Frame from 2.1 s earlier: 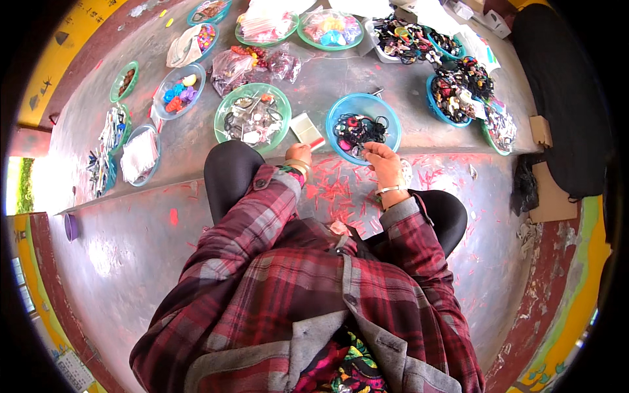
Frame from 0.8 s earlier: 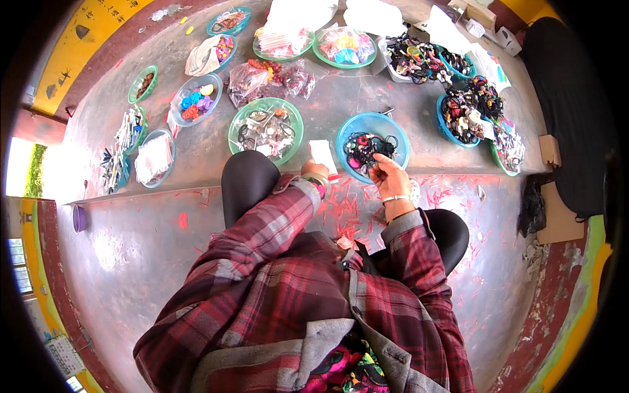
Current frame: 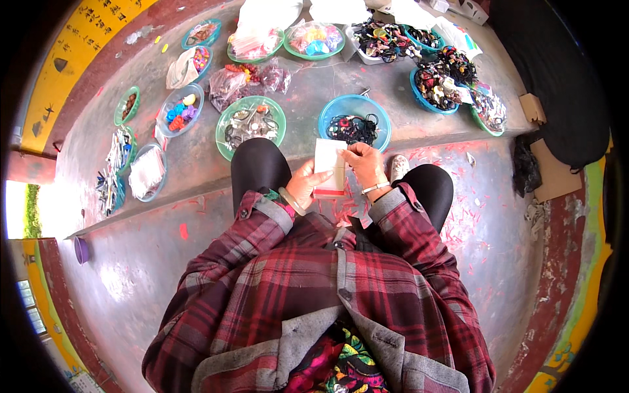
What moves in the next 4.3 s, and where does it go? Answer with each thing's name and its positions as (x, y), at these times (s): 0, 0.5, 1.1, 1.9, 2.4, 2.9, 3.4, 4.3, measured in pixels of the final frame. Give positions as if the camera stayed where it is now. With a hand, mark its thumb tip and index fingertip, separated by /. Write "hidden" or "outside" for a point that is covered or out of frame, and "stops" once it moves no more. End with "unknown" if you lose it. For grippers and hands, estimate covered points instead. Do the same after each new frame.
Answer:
left hand: (328, 174)/(330, 162) (327, 173)/(329, 162) (329, 173)/(333, 163) (327, 169)/(330, 161) (324, 167)/(326, 157) (329, 172)/(329, 158) (322, 163)/(327, 157) (320, 161)/(330, 158)
right hand: (341, 151)/(345, 153) (341, 155)/(350, 150) (338, 156)/(342, 156) (343, 156)/(342, 137) (335, 158)/(337, 151) (336, 160)/(342, 159) (339, 157)/(336, 153) (339, 156)/(339, 154)

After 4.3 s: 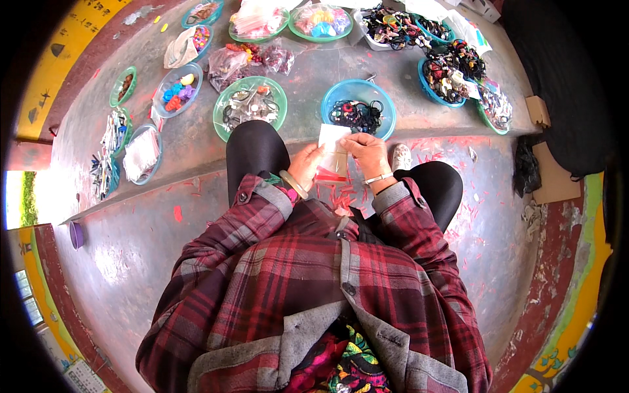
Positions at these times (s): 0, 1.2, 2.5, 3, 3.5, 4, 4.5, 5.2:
stack of small clear plastic bags with red strips: (332, 154) (316, 154) (303, 119) stops
single clear plastic bag with red strip: (335, 155) (365, 128) (332, 129) (330, 141) (334, 158) (331, 156) (325, 171) (337, 143)
left hand: (323, 146)/(333, 144) (321, 161)/(321, 152) (318, 130)/(321, 132) (317, 135)/(320, 137) (322, 144)/(329, 140) (322, 142)/(326, 142) (331, 167)/(347, 167) (327, 137)/(333, 133)
right hand: (344, 142)/(343, 141) (382, 122)/(383, 123) (353, 142)/(352, 143) (342, 150)/(338, 152) (347, 146)/(344, 137) (348, 145)/(344, 138) (336, 158)/(330, 151) (344, 146)/(346, 150)

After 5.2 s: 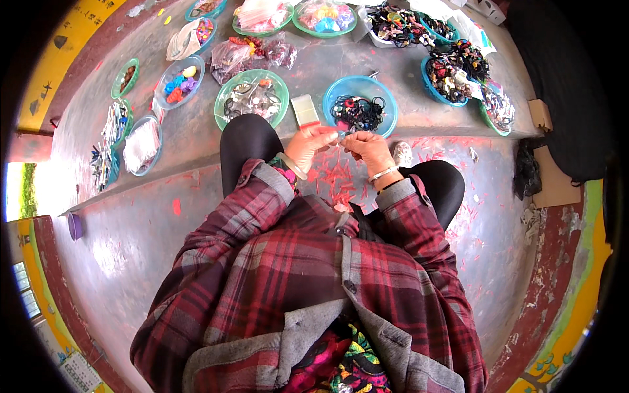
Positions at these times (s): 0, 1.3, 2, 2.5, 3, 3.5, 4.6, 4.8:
left hand: (328, 131)/(334, 128) (332, 138)/(336, 138) (334, 141)/(336, 142) (335, 141)/(337, 141) (335, 141)/(338, 143) (334, 140)/(340, 143) (332, 136)/(332, 139) (335, 140)/(337, 143)

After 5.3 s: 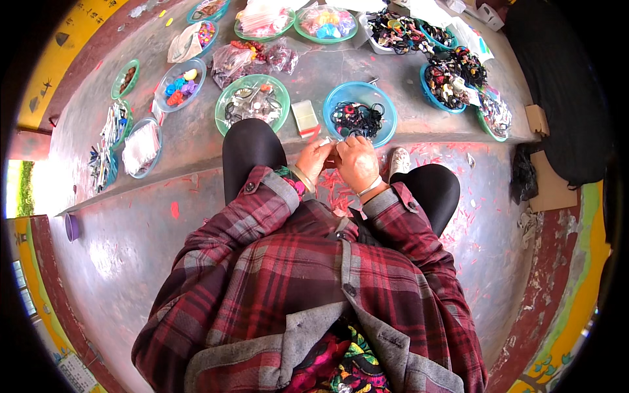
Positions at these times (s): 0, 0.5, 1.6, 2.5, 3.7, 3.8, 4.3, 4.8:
single clear plastic bag with red strip: (327, 141) (329, 137) (339, 134) (336, 139) (337, 143) (336, 144) (332, 143) (330, 137)
black hair tie with round bead: hidden hidden hidden hidden hidden hidden (378, 128) (388, 151)
left hand: (331, 144)/(340, 145) (333, 145)/(340, 147) (334, 149)/(332, 150) (333, 146)/(336, 146) (332, 150)/(331, 153) stops
right hand: (338, 155)/(343, 152) (350, 149)/(350, 148) (344, 153)/(344, 154) (343, 156)/(343, 157) (364, 140)/(368, 138) (364, 138)/(368, 132) (377, 133)/(379, 119) (440, 143)/(420, 131)

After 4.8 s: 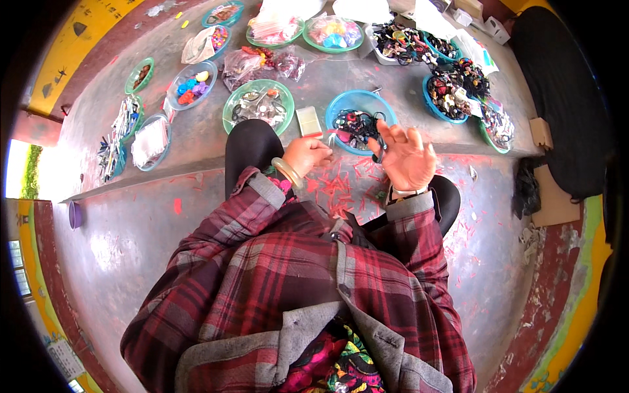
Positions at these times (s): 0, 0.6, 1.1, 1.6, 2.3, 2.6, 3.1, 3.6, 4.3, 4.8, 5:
single clear plastic bag with red strip: (329, 140) (339, 147) (341, 154) (339, 156) (335, 151) (334, 152) (333, 153) (334, 154) (325, 152) stops
black hair tie with round bead: (379, 150) hidden hidden hidden (356, 185) (357, 188) (358, 191) (359, 190) (354, 187) stops
left hand: (329, 151)/(329, 153) (332, 153)/(333, 156) (333, 160)/(332, 160) (336, 165)/(335, 160) (325, 143)/(333, 143) (328, 143)/(342, 143) (325, 136)/(341, 142) (329, 146)/(338, 148) (319, 144)/(323, 138) (326, 152)/(331, 146) (320, 145)/(325, 141)
right hand: (431, 144)/(410, 131) (357, 157)/(351, 145) (350, 158)/(347, 149) (347, 157)/(346, 154) (354, 146)/(343, 147) (353, 150)/(338, 151) (351, 150)/(333, 150) (348, 152)/(333, 157) (351, 146)/(331, 147) stops

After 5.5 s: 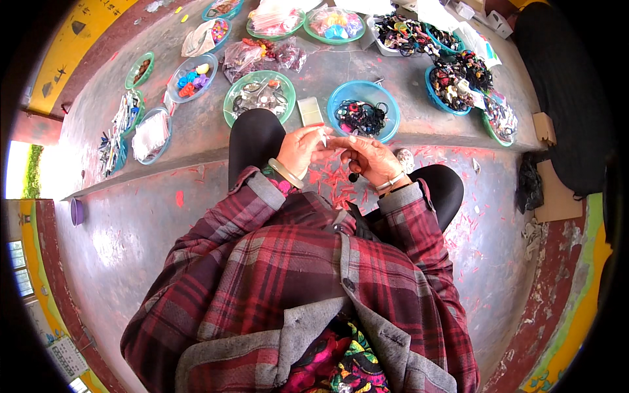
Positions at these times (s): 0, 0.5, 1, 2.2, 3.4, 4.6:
single clear plastic bag with red strip: (329, 140) (335, 139) (334, 138) (338, 152) stops
black hair tie with round bead: (354, 174) (352, 174) (353, 173) hidden (356, 144) (341, 160)
left hand: (319, 130)/(331, 130) (327, 136)/(334, 130) (323, 133)/(332, 130) (325, 154)/(330, 146) (331, 153)/(329, 153) (340, 167)/(343, 168)
right hand: (355, 137)/(334, 142) (359, 132)/(336, 128) (357, 135)/(334, 136) (350, 152)/(346, 146) (387, 114)/(367, 115) (345, 142)/(339, 149)

